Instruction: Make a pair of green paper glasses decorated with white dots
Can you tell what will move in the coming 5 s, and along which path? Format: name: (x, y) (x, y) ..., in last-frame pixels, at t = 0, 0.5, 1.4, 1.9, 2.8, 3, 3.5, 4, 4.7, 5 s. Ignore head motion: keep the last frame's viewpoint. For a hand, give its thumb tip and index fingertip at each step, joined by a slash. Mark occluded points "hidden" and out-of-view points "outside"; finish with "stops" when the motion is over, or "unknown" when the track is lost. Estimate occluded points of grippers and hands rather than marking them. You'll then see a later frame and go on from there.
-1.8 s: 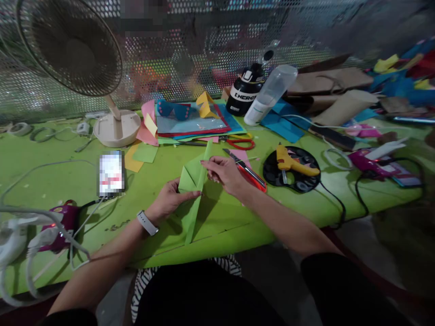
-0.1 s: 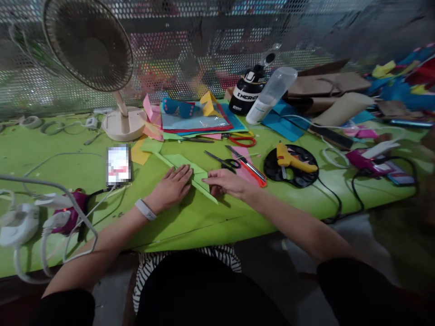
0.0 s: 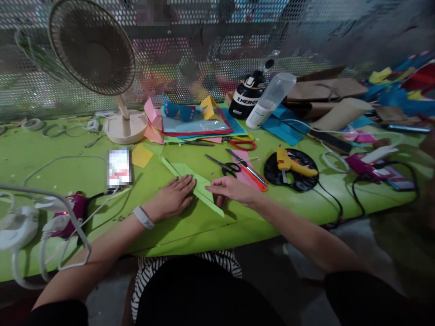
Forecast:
folded green paper: (194, 184) (197, 194) (197, 190) (196, 190) (197, 187) (197, 187) (197, 185) (195, 179) stops
left hand: (194, 198)/(197, 182) (197, 204)/(199, 195) (191, 197)/(196, 192) (194, 200)/(196, 190) (196, 206)/(196, 189) (198, 207)/(196, 188) (197, 207)/(196, 188) (193, 206)/(196, 189) (198, 200)/(195, 179) (197, 199)/(196, 181)
right hand: (205, 192)/(212, 195) (198, 182)/(191, 181) (210, 227)/(200, 222) (209, 235)/(200, 229) (206, 223)/(204, 220) (208, 229)/(211, 226) (209, 208)/(209, 214) (198, 191)/(199, 193) (201, 190)/(201, 192) (199, 202)/(201, 202)

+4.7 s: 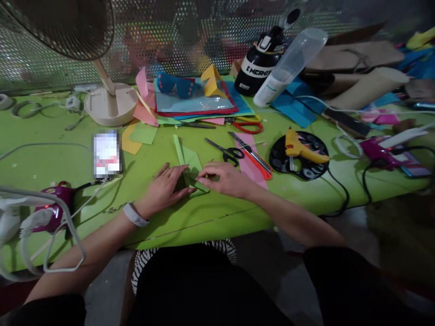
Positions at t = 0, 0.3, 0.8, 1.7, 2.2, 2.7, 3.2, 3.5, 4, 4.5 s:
left hand: (193, 191)/(190, 168) (193, 190)/(191, 170) (193, 189)/(192, 171) (190, 196)/(189, 198) (190, 197)/(189, 202) (193, 194)/(188, 200) (182, 187)/(178, 193) (183, 186)/(177, 186) (194, 200)/(190, 184) (202, 210)/(188, 183)
right hand: (196, 181)/(197, 182) (195, 193)/(196, 192) (196, 192)/(200, 194) (198, 199)/(195, 195) (196, 197)/(194, 196) (197, 177)/(192, 176) (188, 175)/(183, 171) stops

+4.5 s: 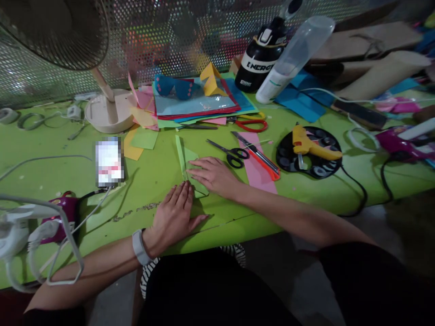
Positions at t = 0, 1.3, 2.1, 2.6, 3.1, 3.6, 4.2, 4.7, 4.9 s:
left hand: (207, 216)/(192, 188) (207, 216)/(192, 187) (206, 215)/(191, 186) (206, 217)/(193, 184) (206, 217)/(192, 184) (205, 216)/(194, 184) (186, 199)/(193, 173) (187, 200)/(196, 184) (187, 201)/(195, 185)
right hand: (194, 177)/(185, 172) (194, 176)/(185, 171) (192, 172)/(185, 167) (194, 172)/(185, 167) (193, 173)/(185, 167) (194, 173)/(184, 168) (199, 191)/(196, 192) (207, 191)/(203, 193) (200, 202)/(197, 186)

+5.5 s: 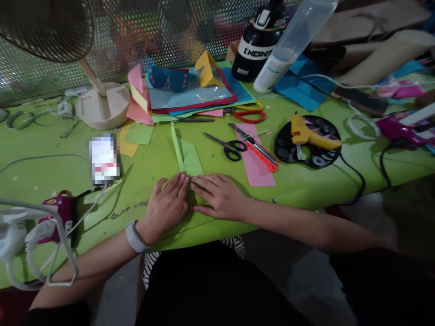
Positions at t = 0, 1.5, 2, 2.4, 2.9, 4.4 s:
left hand: (184, 197)/(190, 178) (182, 189)/(185, 190) (189, 189)/(187, 192) (188, 187)/(184, 191) (200, 212)/(193, 183) (197, 218)/(192, 184)

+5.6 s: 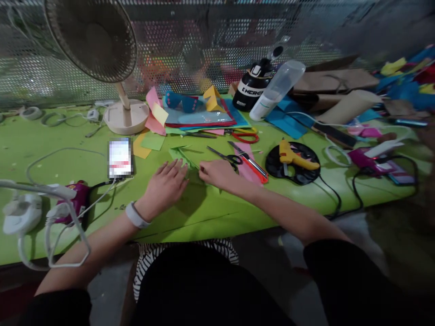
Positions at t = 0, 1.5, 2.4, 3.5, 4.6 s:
left hand: (186, 181)/(187, 167) (190, 194)/(195, 182) (190, 190)/(194, 180) (198, 203)/(194, 182) (196, 203)/(196, 185)
right hand: (201, 171)/(203, 174) (200, 201)/(194, 195) (199, 194)/(193, 193) (193, 179)/(201, 183) (192, 178)/(197, 176)

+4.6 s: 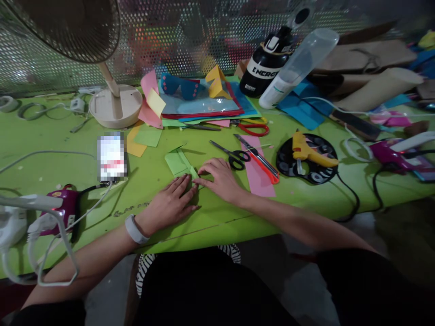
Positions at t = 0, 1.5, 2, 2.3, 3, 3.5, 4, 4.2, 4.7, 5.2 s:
folded green paper: (181, 167) (181, 167) (181, 167) (182, 167) (181, 167) (178, 169) (177, 169) (178, 171) (190, 169) (197, 162)
left hand: (198, 208)/(197, 187) (198, 207)/(199, 189) (199, 206)/(201, 189) (199, 206)/(201, 190) (197, 207)/(199, 191) (192, 210)/(196, 192) (192, 211)/(191, 197) (185, 216)/(189, 198) (179, 194)/(175, 184) (200, 190)/(199, 183)
right hand: (193, 179)/(198, 176) (194, 175)/(199, 175) (195, 176)/(198, 175) (196, 173)/(198, 174) (198, 179)/(191, 163) (201, 188)/(189, 174) (188, 191)/(185, 173) (190, 191)/(186, 171) (205, 166)/(205, 163) (210, 146)/(206, 137)

